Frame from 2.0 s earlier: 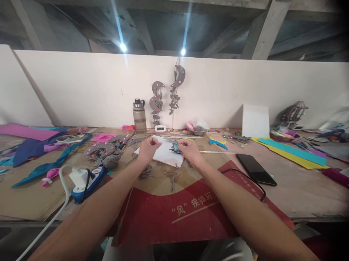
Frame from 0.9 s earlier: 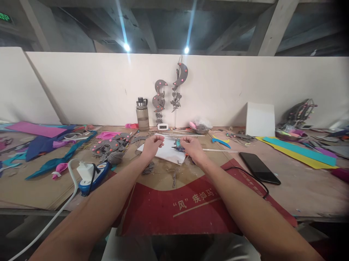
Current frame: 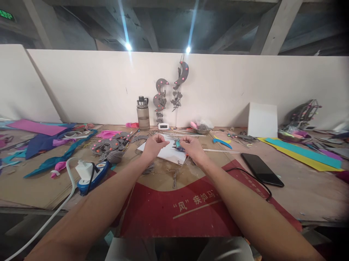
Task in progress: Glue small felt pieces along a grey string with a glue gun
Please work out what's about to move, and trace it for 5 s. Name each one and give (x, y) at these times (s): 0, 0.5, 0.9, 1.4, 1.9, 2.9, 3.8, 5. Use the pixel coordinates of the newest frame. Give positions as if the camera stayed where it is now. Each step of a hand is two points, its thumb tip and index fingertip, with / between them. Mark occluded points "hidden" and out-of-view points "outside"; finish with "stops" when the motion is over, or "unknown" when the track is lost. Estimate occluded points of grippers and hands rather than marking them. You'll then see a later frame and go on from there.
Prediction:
left hand: (169, 141)/(165, 142) (173, 146)/(175, 144) (167, 138)/(169, 140) (174, 145)/(175, 145) (164, 142)/(165, 143) (172, 146)/(172, 147) (173, 147)/(173, 147) unknown

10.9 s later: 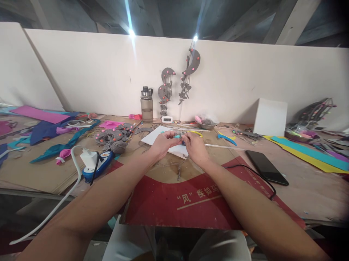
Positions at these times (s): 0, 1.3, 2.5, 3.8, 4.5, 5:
left hand: (183, 140)/(178, 137) (179, 142)/(179, 144) (183, 140)/(181, 141) (177, 139)/(177, 139) stops

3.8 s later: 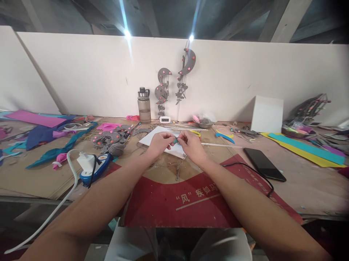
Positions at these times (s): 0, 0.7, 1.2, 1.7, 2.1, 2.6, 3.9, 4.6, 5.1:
grey string with teal felt piece: (176, 140) (176, 140) (177, 139) (178, 141) (166, 134) (141, 123) (161, 127) (162, 128) (163, 124)
blue hot glue gun: hidden hidden hidden hidden hidden (186, 145) (190, 143) (189, 125) (185, 126)
left hand: (175, 139)/(175, 139) (176, 139)/(176, 139) (177, 138)/(177, 139) (179, 138)/(177, 139) (166, 131)/(165, 132) (141, 120)/(139, 121) (161, 124)/(160, 126) stops
right hand: (180, 139)/(180, 140) (180, 139)/(180, 142) (179, 138)/(181, 138) (180, 139)/(180, 141) (179, 138)/(178, 142) (192, 132)/(187, 134) (193, 151)/(196, 152) (185, 134)/(186, 129) (181, 135)/(182, 132)

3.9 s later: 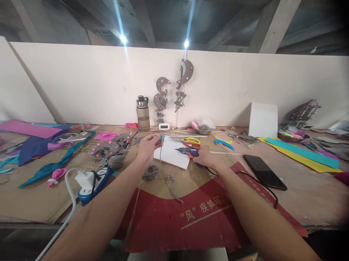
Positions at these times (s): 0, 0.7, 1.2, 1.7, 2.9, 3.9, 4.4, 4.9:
grey string with teal felt piece: (162, 138) (163, 139) (163, 135) (164, 135) (164, 136) (163, 136) (174, 141) (178, 144)
blue hot glue gun: (190, 152) (190, 136) (186, 138) hidden (184, 140) hidden hidden hidden
left hand: (162, 136)/(160, 137) (162, 136)/(162, 137) (162, 135)/(162, 136) (164, 135)/(164, 136) (165, 136)/(163, 137) (162, 136)/(162, 136) (171, 143)/(173, 142) (177, 144)/(176, 145)
right hand: (194, 160)/(197, 162) (186, 145)/(187, 140) (182, 147)/(183, 143) unknown

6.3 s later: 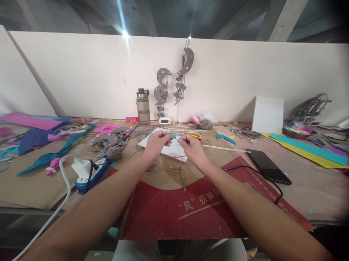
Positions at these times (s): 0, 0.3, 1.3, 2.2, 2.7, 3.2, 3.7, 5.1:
grey string with teal felt piece: (173, 136) (153, 126) (159, 125) (163, 130) (164, 130) (164, 130) (162, 130) (160, 126)
blue hot glue gun: hidden (198, 145) (195, 126) (184, 130) (183, 130) (183, 131) (187, 129) hidden
teal felt star: hidden (161, 135) (161, 135) (161, 135) (161, 135) (161, 135) (161, 135) (183, 144)
left hand: (173, 135)/(171, 136) (153, 125)/(152, 126) (158, 124)/(158, 126) (163, 127)/(162, 130) (163, 128)/(162, 131) (163, 128)/(162, 131) (162, 127)/(161, 130) (160, 125)/(158, 126)
right hand: (179, 140)/(180, 144) (172, 150)/(169, 153) (192, 135)/(195, 130) (181, 140)/(184, 127) (181, 140)/(185, 129) (181, 140)/(184, 131) (182, 138)/(187, 129) (186, 144)/(185, 146)

